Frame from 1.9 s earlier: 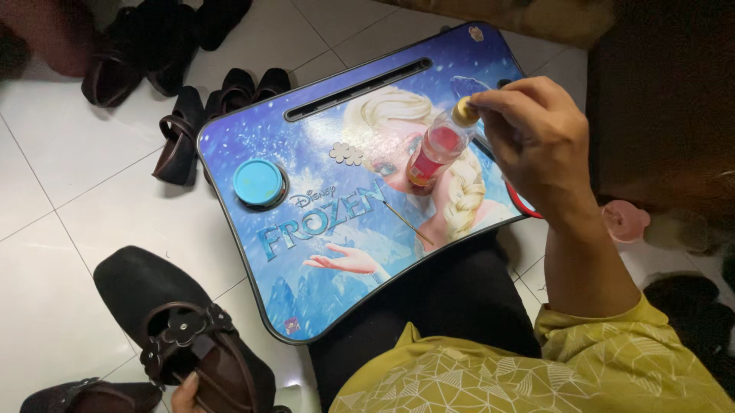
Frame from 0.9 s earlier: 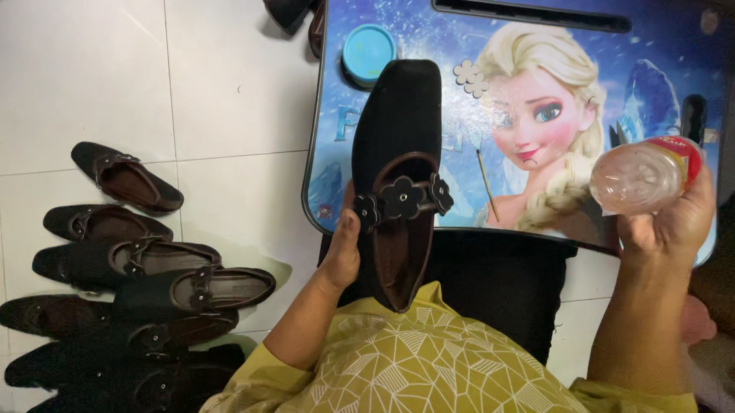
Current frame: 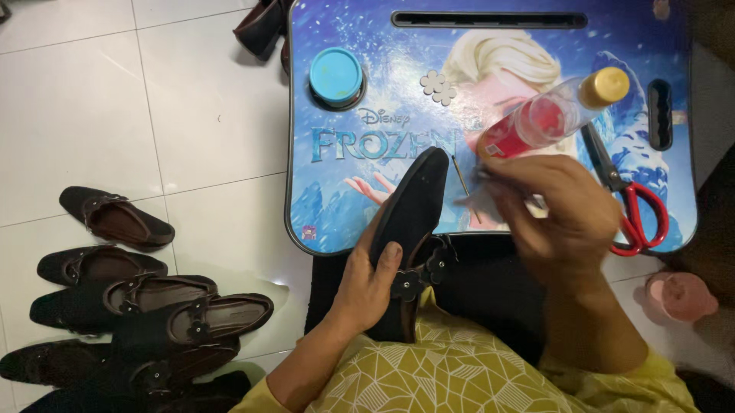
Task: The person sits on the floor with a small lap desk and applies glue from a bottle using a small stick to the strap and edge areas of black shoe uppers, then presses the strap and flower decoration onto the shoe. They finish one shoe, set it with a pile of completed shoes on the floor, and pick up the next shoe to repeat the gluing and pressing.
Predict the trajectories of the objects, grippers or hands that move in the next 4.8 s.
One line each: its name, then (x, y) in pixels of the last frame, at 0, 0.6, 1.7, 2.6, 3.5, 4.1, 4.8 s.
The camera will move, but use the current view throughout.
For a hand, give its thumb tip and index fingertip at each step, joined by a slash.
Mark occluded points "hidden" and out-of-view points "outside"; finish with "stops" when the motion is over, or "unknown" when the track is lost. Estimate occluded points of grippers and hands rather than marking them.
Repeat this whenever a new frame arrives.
black shoe with flower strap: (411, 239) (410, 246) (353, 245) (373, 259) (368, 270) (376, 268) (385, 263)
small white cloth: (482, 200) hidden (414, 247) (398, 307) (388, 229) (416, 230) (422, 176)
left hand: (397, 243)/(393, 200) (404, 249)/(394, 212) (338, 236)/(380, 229) (338, 252)/(395, 241) (360, 253)/(387, 258) (348, 250)/(395, 261) (333, 254)/(405, 258)
right hand: (505, 181)/(510, 166) (431, 210)/(428, 192) (429, 248)/(426, 236) (412, 333)/(400, 325) (384, 208)/(383, 200) (408, 220)/(403, 209) (424, 171)/(425, 164)

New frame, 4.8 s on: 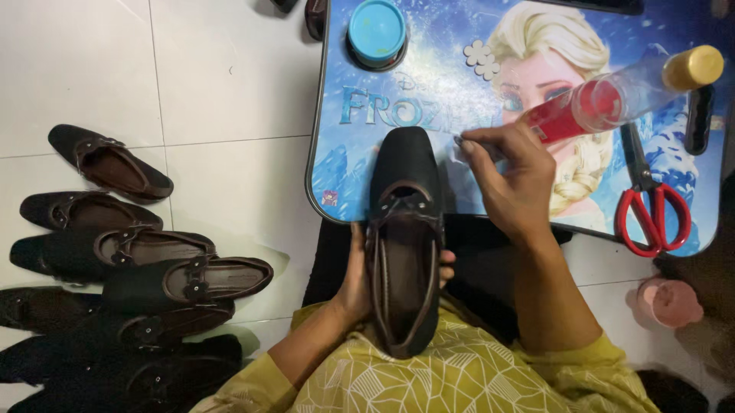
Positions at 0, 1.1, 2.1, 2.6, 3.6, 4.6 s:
black shoe with flower strap: (405, 239) (398, 156) (405, 167) (366, 199) (396, 148) (395, 160)
clear bottle with red label and gold cap: (606, 101) (606, 101) (606, 101) (606, 101) (633, 134) (620, 128)
small white cloth: (464, 149) (431, 267) (424, 242) (714, 132) (646, 179) (657, 161)
left hand: (356, 223)/(430, 234) (379, 211)/(367, 157) (378, 214)/(384, 180) (338, 155)/(351, 191) (336, 90)/(314, 110) (400, 137)/(382, 161)
right hand: (467, 144)/(470, 136) (434, 259)/(430, 252) (428, 256)/(425, 245) outside (715, 132)/(677, 118) (710, 139)/(704, 114)

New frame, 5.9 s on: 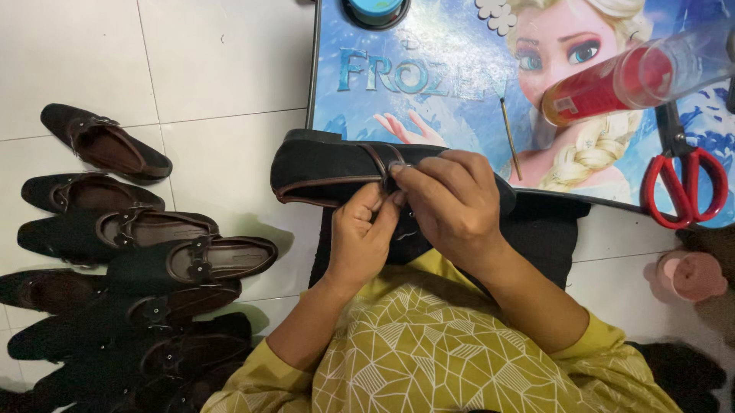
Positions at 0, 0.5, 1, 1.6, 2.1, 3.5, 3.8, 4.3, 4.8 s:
black shoe with flower strap: (385, 178) (384, 180) (383, 180) (386, 180) (380, 174) (396, 169) (401, 174) (402, 179) (401, 180)
small white cloth: (397, 170) (387, 178) (383, 186) (422, 219) (464, 192) (463, 226) (564, 200) (573, 206) (581, 211)
left hand: (399, 197)/(408, 189) (379, 179)/(381, 216) (381, 178)/(383, 213) (380, 174)/(383, 210) (379, 167)/(386, 202) (391, 166)/(417, 175) (452, 194)/(431, 190) stops
right hand: (415, 185)/(407, 169) (412, 189)/(408, 180) (415, 185)/(416, 180) (422, 195)/(420, 186) (477, 182)/(482, 175) (467, 210)/(472, 211) (533, 195)/(540, 193) (509, 193)/(518, 184) (544, 188)/(554, 178)

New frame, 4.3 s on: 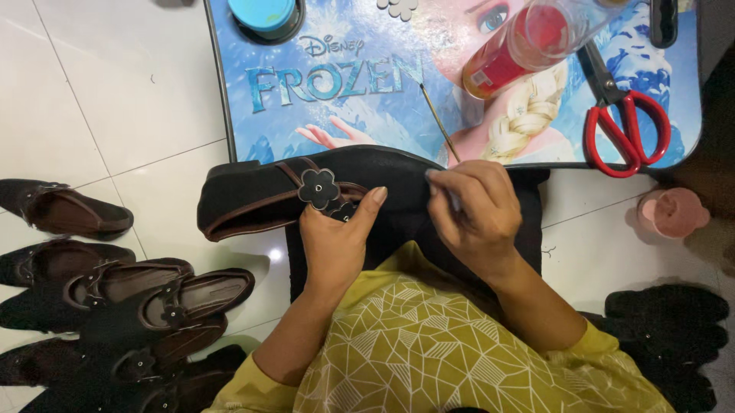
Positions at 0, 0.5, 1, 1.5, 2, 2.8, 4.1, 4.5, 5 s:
black shoe with flower strap: (324, 192) (324, 193) (324, 193) (325, 195) (331, 203) (328, 197) (329, 197) (355, 216) (367, 219)
small white cloth: (458, 200) (461, 211) (505, 136) stops
thin glue stick: (440, 124) (440, 124) (440, 124) (440, 121) (474, 173) (444, 194) (447, 193) (467, 186) (444, 167)
left hand: (380, 191)/(363, 192) (380, 195)/(364, 193) (379, 196)/(367, 199) (380, 196)/(367, 198) (383, 202)/(369, 202) (382, 192)/(369, 205) (382, 194)/(369, 195) (387, 223)/(376, 210) (406, 230)/(400, 206)
right hand: (436, 182)/(439, 173) (474, 168)/(478, 157) (539, 107)/(550, 103) (461, 139)/(471, 121) (495, 194)/(499, 179) (455, 202)/(456, 191) (457, 200)/(460, 190) (472, 196)/(480, 183) (459, 181)/(465, 167)

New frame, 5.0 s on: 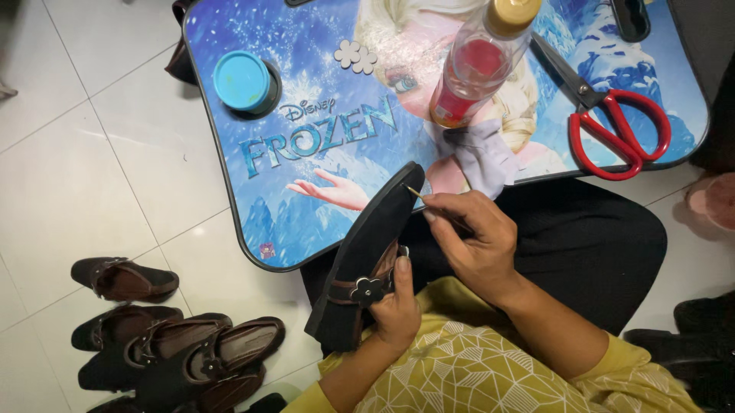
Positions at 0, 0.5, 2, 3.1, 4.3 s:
thin glue stick: (425, 198) (426, 201) (436, 198) (420, 197) (407, 205)

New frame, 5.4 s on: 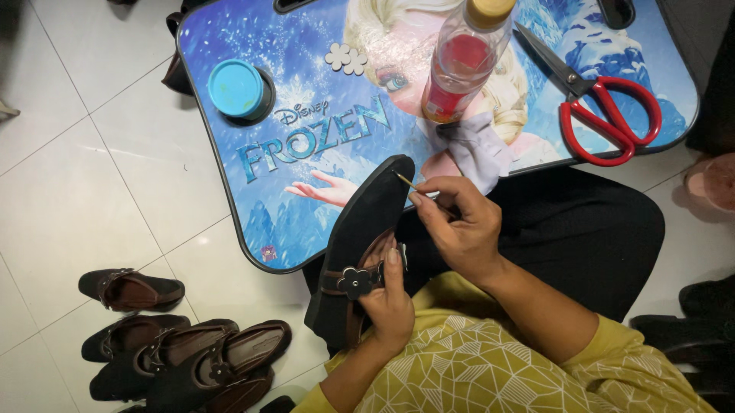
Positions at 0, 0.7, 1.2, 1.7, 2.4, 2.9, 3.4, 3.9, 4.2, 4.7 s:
black shoe with flower strap: (359, 255) (357, 253) (357, 251) (345, 247) (347, 247) (349, 249) (350, 251) stops
thin glue stick: (415, 187) (413, 186) (414, 184) (420, 184) (403, 195) (406, 198) (405, 198) (402, 209) stops
left hand: (391, 255)/(386, 233) (389, 252)/(386, 233) (388, 252)/(387, 234) (376, 244)/(376, 229) (383, 244)/(383, 235) (387, 246)/(387, 236) (390, 248)/(390, 237) (393, 249)/(393, 238) stops
right hand: (414, 203)/(420, 193) (411, 198)/(417, 190) (412, 195)/(419, 186) (422, 196)/(427, 189) (407, 201)/(411, 192) (409, 206)/(414, 199) (409, 208)/(412, 199) (409, 219)/(412, 211) (407, 212)/(411, 205) (410, 221)/(409, 212)

